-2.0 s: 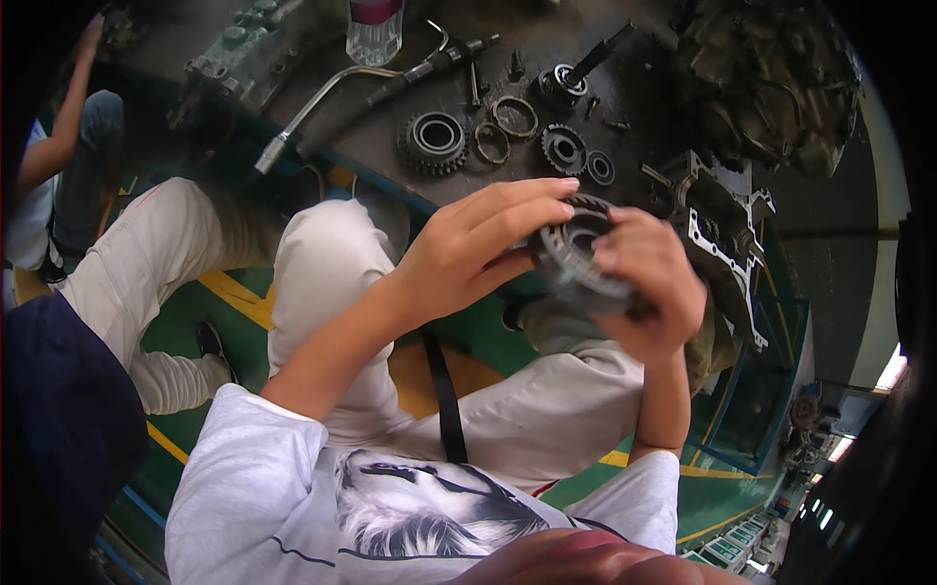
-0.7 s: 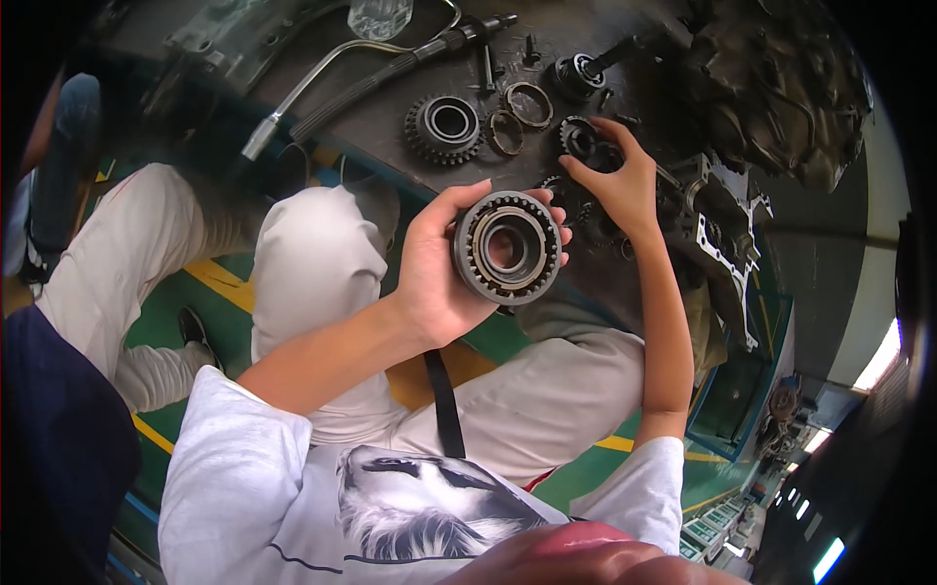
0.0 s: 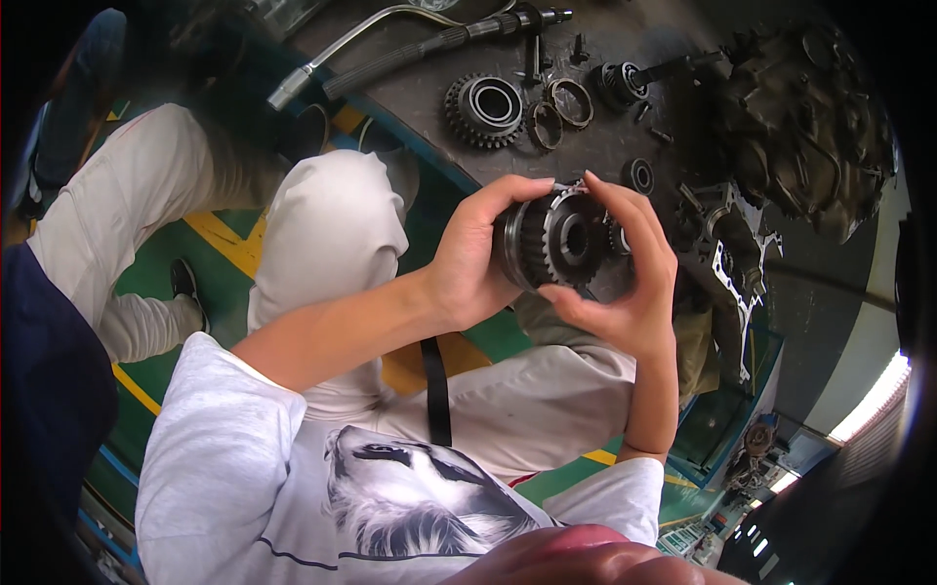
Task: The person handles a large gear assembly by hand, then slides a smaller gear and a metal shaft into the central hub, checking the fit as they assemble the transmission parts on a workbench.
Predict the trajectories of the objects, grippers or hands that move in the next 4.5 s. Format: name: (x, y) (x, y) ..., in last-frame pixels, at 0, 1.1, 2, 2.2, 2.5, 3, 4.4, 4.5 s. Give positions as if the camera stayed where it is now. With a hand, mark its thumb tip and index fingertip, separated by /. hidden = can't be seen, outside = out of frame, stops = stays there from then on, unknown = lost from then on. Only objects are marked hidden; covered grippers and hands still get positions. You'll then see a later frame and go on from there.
large gear assembly with steel sleeve ring: (530, 241) (539, 259) (539, 243) (555, 232) (564, 234) (553, 236) stops
dark toothed hub gear with splined bore: (571, 238) (567, 260) (567, 243) (586, 235) (591, 236) (572, 238) (568, 251) (576, 253)
left hand: (530, 175)/(571, 193) (562, 187)/(588, 212) (549, 165)/(589, 196) (540, 161)/(591, 185) (559, 166)/(593, 195) (553, 159)/(582, 186) (544, 202)/(605, 199) (552, 208)/(605, 198)
right hand: (552, 284)/(591, 186) (536, 293)/(601, 208) (517, 303)/(586, 180) (527, 282)/(588, 169) (532, 278)/(591, 169) (531, 246)/(588, 166) (611, 249)/(649, 162) (617, 244)/(652, 164)

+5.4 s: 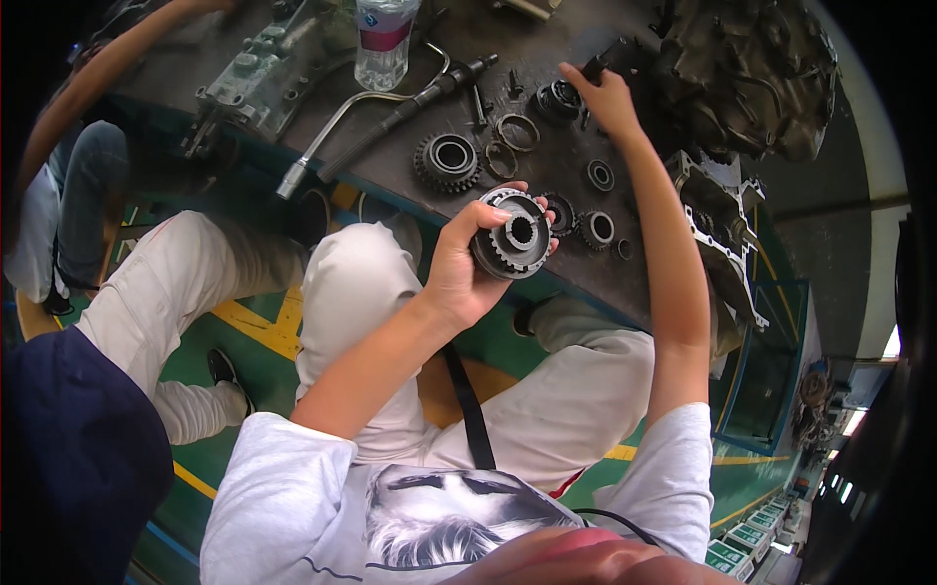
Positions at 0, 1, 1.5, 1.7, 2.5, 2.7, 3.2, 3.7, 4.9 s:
large gear assembly with steel sleeve ring: (509, 234) (515, 236) (519, 238) (520, 236) (525, 244) (538, 251) (539, 240) (513, 239) hidden
dark toothed hub gear with splined bore: (520, 231) (524, 231) (528, 231) (531, 231) (539, 237) (552, 243) (554, 235) (526, 235) hidden
metal shaft with gear and bearing: (568, 94) (600, 92) (576, 96) (576, 97) (607, 203) (610, 213) (616, 217) (600, 229) hidden
left hand: (497, 212)/(522, 187) (506, 208)/(522, 191) (512, 213)/(531, 192) (513, 211)/(531, 190) (509, 194)/(542, 195) (525, 198)/(559, 201) (522, 187)/(554, 187) (507, 186)/(537, 180) (680, 290)/(701, 261)
right hand: (563, 67)/(575, 72) (612, 62)/(595, 82) (581, 65)/(573, 80) (578, 66)/(571, 81) (635, 142)/(607, 183) (641, 160)/(608, 200) (654, 178)/(609, 207) (677, 229)/(619, 193) (558, 284)/(564, 270)

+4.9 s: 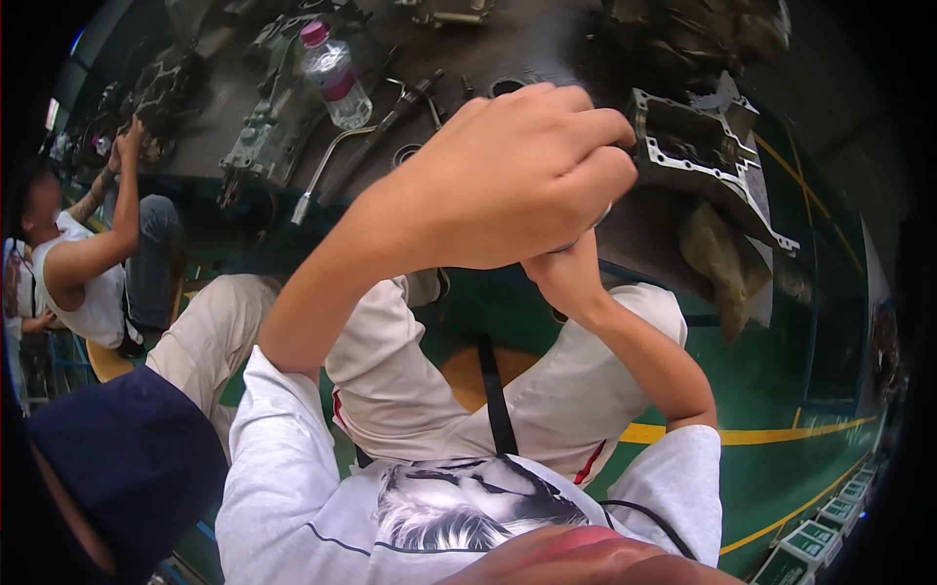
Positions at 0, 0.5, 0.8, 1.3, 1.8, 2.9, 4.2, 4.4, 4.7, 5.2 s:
large gear assembly with steel sleeve ring: hidden (592, 176) (583, 175) (570, 162) (546, 170) (550, 181) (526, 224) (528, 231) (534, 217) (545, 209)
metal shaft with gear and bearing: hidden (575, 205) (569, 205) (561, 196) (548, 197) (569, 192) (521, 207) (521, 213) (527, 200) (536, 195)
medium helical gear: hidden (650, 193) (638, 185) (606, 161) (548, 149) (516, 179) (482, 181) (486, 188) (490, 173) (488, 169)
small dark helical gear: hidden hidden (643, 112) (604, 122) (547, 121) hidden (478, 154) (482, 163) (485, 150) (482, 137)
left hand: (580, 195)/(595, 160) (661, 144)/(661, 142) (653, 133)/(667, 126) (631, 86)/(614, 102) (611, 95)/(594, 116) (611, 145)/(569, 144) (539, 117)/(545, 166) (541, 123)/(526, 165) (534, 109)/(503, 148) (526, 155)/(518, 154)
right hand: (498, 237)/(505, 224) (517, 184)/(525, 200) (516, 184)/(526, 205) (515, 191)/(514, 184) (504, 190)/(514, 201) (528, 201)/(524, 209) (506, 229)/(502, 215) (509, 236)/(504, 221) (517, 226)/(514, 213) (528, 220)/(525, 207)

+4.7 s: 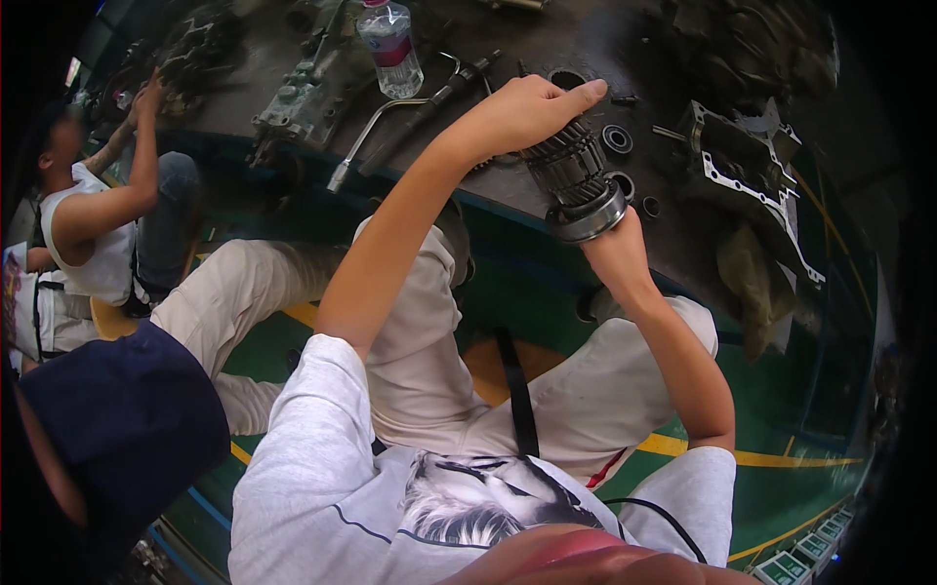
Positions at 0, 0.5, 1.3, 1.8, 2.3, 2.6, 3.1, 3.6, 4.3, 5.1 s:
large gear assembly with steel sleeve ring: (589, 214) (595, 205) (618, 134) (599, 130) (592, 134) (592, 131) (565, 128) stops
metal shaft with gear and bearing: (583, 196) (587, 190) (611, 121) (595, 125) (606, 136) (609, 137) (602, 136) (598, 109) (595, 112) (584, 118)
medium helical gear: (567, 165) (558, 160) (478, 87) (483, 94) (498, 104) (498, 104) (498, 104) (498, 104) (499, 98) (444, 116)
small dark helical gear: (556, 140) (553, 127) (487, 71) (493, 77) (493, 62) (531, 64) (541, 43) (540, 36) (539, 44) (539, 44)
left hand: (607, 107)/(566, 139) (589, 151)/(577, 147) (523, 84)/(485, 65) (525, 93)/(489, 71) (516, 74)/(493, 52) (542, 87)/(532, 52) (554, 65)/(541, 38) (556, 53)/(541, 29) (499, 123)/(495, 83) (452, 141)/(437, 102)
right hand: (570, 220)/(567, 207) (579, 215)/(576, 202) (609, 143)/(618, 150) (594, 150)/(611, 148) (592, 158)/(616, 150) (586, 152)/(622, 144) (578, 146)/(606, 131) (586, 110)/(603, 123) (590, 127)/(608, 105) (584, 135)/(594, 104)

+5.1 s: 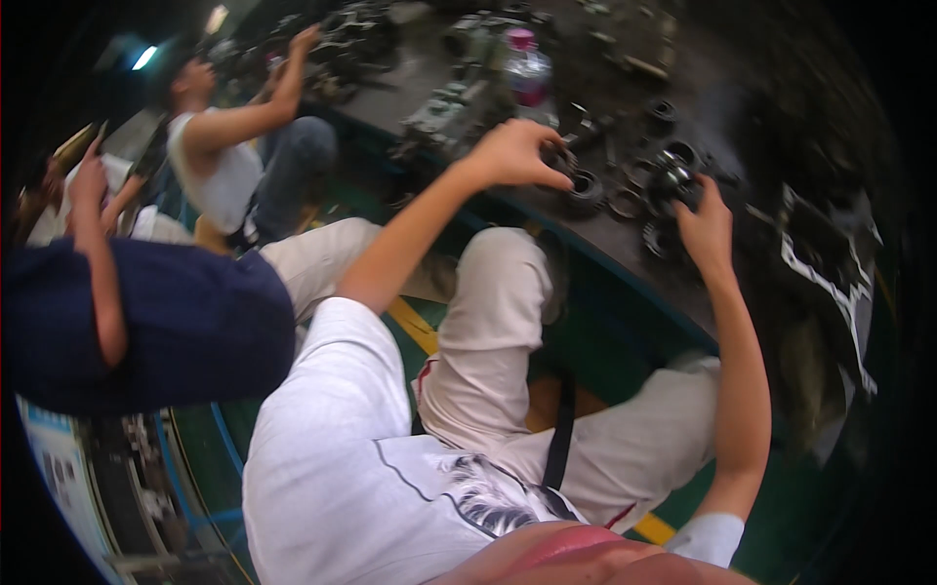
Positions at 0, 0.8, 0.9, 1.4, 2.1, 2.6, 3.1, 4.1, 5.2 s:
metal shaft with gear and bearing: (679, 184) (688, 171) (701, 175) (697, 160) (720, 131) (705, 134) (686, 142) stops
medium helical gear: (555, 158) (517, 190) (523, 194) (531, 196) (547, 187) (554, 187) (562, 186) (566, 186) (540, 180)
left hand: (560, 183)/(554, 146) (531, 213)/(523, 181) (531, 214)/(522, 181) (537, 216)/(530, 181) (553, 206)/(550, 173) (560, 206)/(562, 186) (573, 199)/(566, 190) (565, 204)/(558, 197) (616, 187)/(625, 189)
right hand: (677, 200)/(690, 172) (685, 192)/(704, 174) (695, 194)/(715, 177) (698, 176)/(709, 161) (719, 141)/(731, 129) (713, 155)/(717, 138) (699, 197)/(699, 184) (670, 200)/(632, 193) (645, 207)/(642, 201)

